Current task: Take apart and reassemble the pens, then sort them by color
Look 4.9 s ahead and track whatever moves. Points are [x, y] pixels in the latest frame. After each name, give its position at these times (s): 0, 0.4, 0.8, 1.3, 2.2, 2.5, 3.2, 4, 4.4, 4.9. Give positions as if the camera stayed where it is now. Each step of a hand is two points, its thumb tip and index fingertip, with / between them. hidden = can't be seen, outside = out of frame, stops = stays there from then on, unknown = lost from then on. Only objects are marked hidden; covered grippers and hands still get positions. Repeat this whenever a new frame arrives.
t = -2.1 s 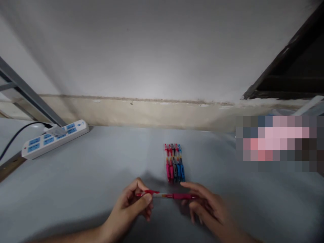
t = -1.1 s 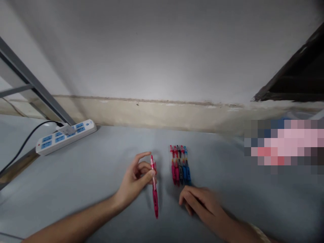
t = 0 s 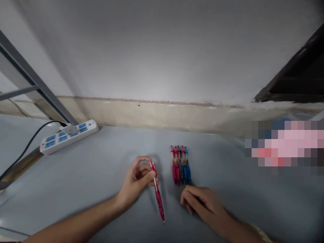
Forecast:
pink retractable pen: [157, 190] [156, 190] [157, 180] [159, 161] [155, 161] stops
pink retractable pen: [174, 165] [174, 165] [174, 165] [175, 165] [171, 189] [171, 198] [170, 197] [172, 196] [177, 190] [176, 192]
left hand: [157, 171]/[151, 162] [156, 172]/[150, 163] [161, 163]/[155, 153] [160, 155]/[157, 144] [157, 187]/[154, 188] [158, 192]/[151, 196] [155, 191]/[150, 194] [156, 193]/[151, 196] [148, 183]/[144, 189] [152, 186]/[148, 192]
right hand: [181, 191]/[188, 210] [181, 192]/[187, 210] [182, 193]/[178, 195] [179, 191]/[172, 187] [196, 187]/[187, 192] [189, 201]/[185, 203] [190, 196]/[197, 213] [192, 191]/[199, 215] [206, 192]/[215, 200] [201, 194]/[208, 202]

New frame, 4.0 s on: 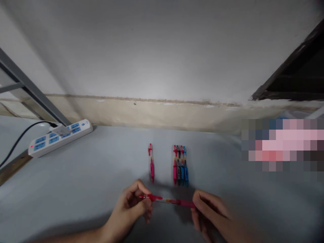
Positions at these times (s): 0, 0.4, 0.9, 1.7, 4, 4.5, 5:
pink retractable pen: [169, 201] [174, 194] [173, 197] [168, 200] [148, 195] [148, 194] [144, 179]
left hand: [152, 197]/[148, 200] [144, 187]/[140, 193] [148, 190]/[144, 196] [152, 197]/[147, 200] [143, 175]/[138, 167] [143, 174]/[136, 167] [143, 162]/[138, 153]
right hand: [189, 194]/[196, 218] [204, 195]/[213, 202] [198, 197]/[206, 205] [191, 204]/[187, 205] unknown

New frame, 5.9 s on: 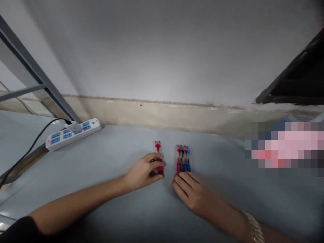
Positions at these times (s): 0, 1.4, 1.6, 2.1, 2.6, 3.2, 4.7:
pink retractable pen: [157, 157] [164, 156] stops
pink retractable pen: [178, 163] [174, 188] [175, 191] [174, 189] [174, 187] [175, 187] [172, 190]
left hand: [162, 176]/[169, 168] [162, 189]/[160, 183] [163, 190]/[164, 187] [162, 189]/[161, 191] [161, 189]/[160, 190] [160, 188]/[159, 188] [163, 190]/[158, 190]
right hand: [178, 186]/[173, 185] [189, 194]/[186, 210] [190, 192]/[194, 216] [194, 195]/[186, 198] [192, 194]/[194, 209] [195, 196]/[193, 198] [194, 196]/[193, 214]

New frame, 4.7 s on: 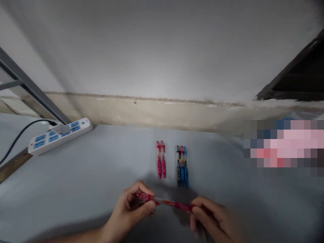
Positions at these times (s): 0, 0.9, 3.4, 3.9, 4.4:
pink retractable pen: [167, 202] [168, 200] [152, 191] [151, 190] [149, 175]
left hand: [157, 201]/[152, 199] [156, 197]/[152, 196] [149, 170]/[144, 162] [147, 168]/[142, 163] [149, 158]/[142, 149]
right hand: [191, 204]/[190, 223] [188, 207]/[186, 215] unknown

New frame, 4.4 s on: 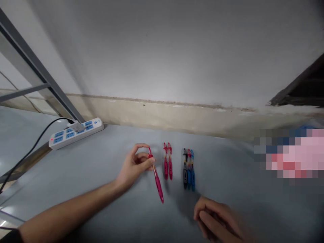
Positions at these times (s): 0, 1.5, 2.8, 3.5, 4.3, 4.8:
pink retractable pen: [156, 174] [163, 161] stops
black retractable pen: [185, 168] [195, 186] [178, 202] [175, 198] [175, 196] [175, 193]
left hand: [157, 157]/[150, 149] [164, 193]/[161, 178] [165, 198]/[158, 199] [162, 193]/[158, 194] [162, 192]/[160, 190] [162, 192]/[159, 191]
right hand: [195, 208]/[200, 227] [229, 191]/[233, 193] [192, 210]/[189, 212] [190, 208]/[185, 199] [194, 194]/[197, 218] [195, 198]/[199, 211]

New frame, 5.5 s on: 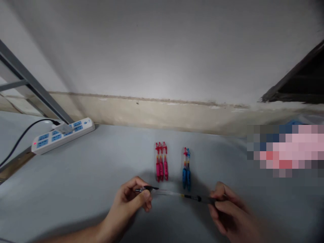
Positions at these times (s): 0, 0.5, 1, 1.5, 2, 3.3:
black retractable pen: [177, 194] [176, 195] [171, 203] [169, 196] [169, 199] [172, 201]
left hand: [151, 189]/[149, 193] [153, 193]/[150, 196] [156, 199]/[152, 201] [154, 196]/[150, 198] [154, 194]/[150, 197] [159, 198]/[157, 195]
right hand: [209, 197]/[217, 203] [203, 200]/[208, 206] [195, 200]/[197, 228] [191, 202]/[188, 202] [194, 198]/[193, 217] [188, 197]/[200, 228]

